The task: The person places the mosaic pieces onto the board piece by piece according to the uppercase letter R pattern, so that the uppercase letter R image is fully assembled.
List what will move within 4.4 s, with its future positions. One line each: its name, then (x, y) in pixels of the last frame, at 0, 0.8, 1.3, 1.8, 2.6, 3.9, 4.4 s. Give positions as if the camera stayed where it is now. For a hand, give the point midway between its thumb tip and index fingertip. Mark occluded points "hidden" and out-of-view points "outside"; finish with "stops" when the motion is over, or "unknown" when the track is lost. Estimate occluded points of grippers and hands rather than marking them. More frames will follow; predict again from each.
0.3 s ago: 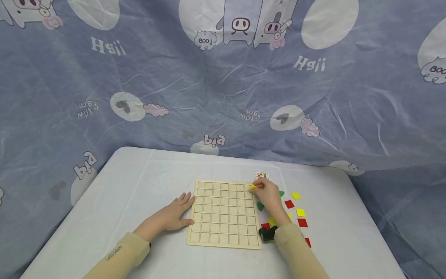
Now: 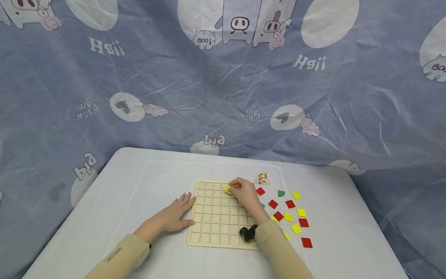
yellow square mosaic tile: (228, 189) (216, 193) stops
red square mosaic tile: (260, 191) (260, 191) (260, 191) (260, 191) (260, 190) (225, 194) (225, 194)
right hand: (233, 188) (223, 193) (240, 187) (270, 191) (266, 193) (230, 193) (239, 190)

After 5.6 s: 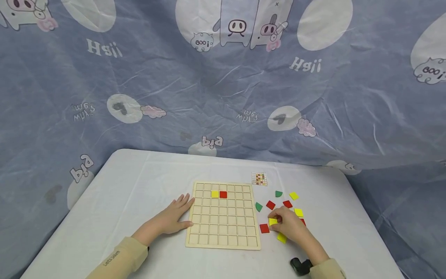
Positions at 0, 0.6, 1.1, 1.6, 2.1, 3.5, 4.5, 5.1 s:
yellow square mosaic tile: (272, 222) (257, 202) (236, 191) (231, 194) stops
green quarter-circle mosaic tile: (259, 207) hidden hidden hidden hidden (259, 206) (246, 192) (238, 195)
right hand: (274, 224) (260, 204) (241, 191) (237, 193) (243, 190) (263, 207) (248, 192) (243, 195)

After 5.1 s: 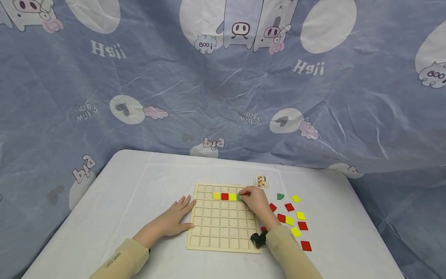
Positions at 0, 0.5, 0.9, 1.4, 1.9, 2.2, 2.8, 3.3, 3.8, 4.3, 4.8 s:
red square mosaic tile: (272, 207) (272, 207) (272, 207) (272, 207) (273, 207) (269, 205) (246, 202) (242, 205) stops
right hand: (244, 197) (252, 194) (274, 199) (277, 208) (276, 209) (273, 207) (251, 201) (247, 204) (251, 202) (280, 194) (285, 197)

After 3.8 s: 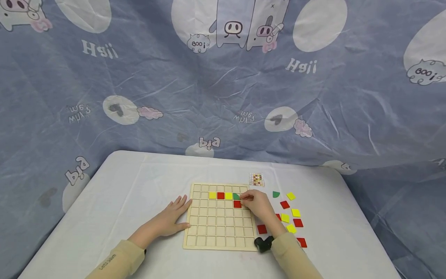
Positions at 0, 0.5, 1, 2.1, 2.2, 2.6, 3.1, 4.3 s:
green quarter-circle mosaic tile: (276, 194) (276, 194) (276, 193) (264, 197) (258, 200) (242, 210) (237, 212) (237, 212)
right hand: (246, 200) (275, 192) (280, 195) (267, 199) (262, 201) (247, 209) (242, 211) (266, 206)

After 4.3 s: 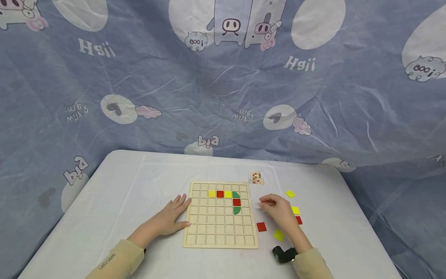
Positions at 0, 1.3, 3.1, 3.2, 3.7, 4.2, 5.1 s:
yellow square mosaic tile: hidden (285, 216) (229, 210) stops
right hand: (265, 204) (290, 218) (235, 208) (235, 209) (237, 207) (267, 202) (280, 215)

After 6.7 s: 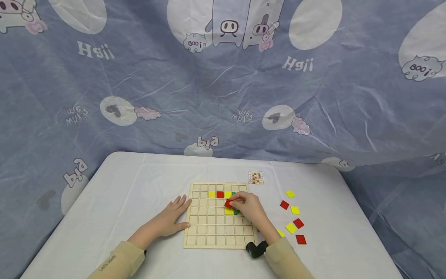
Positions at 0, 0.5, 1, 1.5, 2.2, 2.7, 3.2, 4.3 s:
red square mosaic tile: (229, 204) (221, 209) stops
yellow square mosaic tile: (282, 233) (282, 233) (282, 233) (282, 233) (282, 233) (278, 234) (277, 233) (215, 210)
right hand: (235, 203) (225, 208) (224, 210) (231, 205) (275, 222) (281, 234) (278, 234) (221, 209)

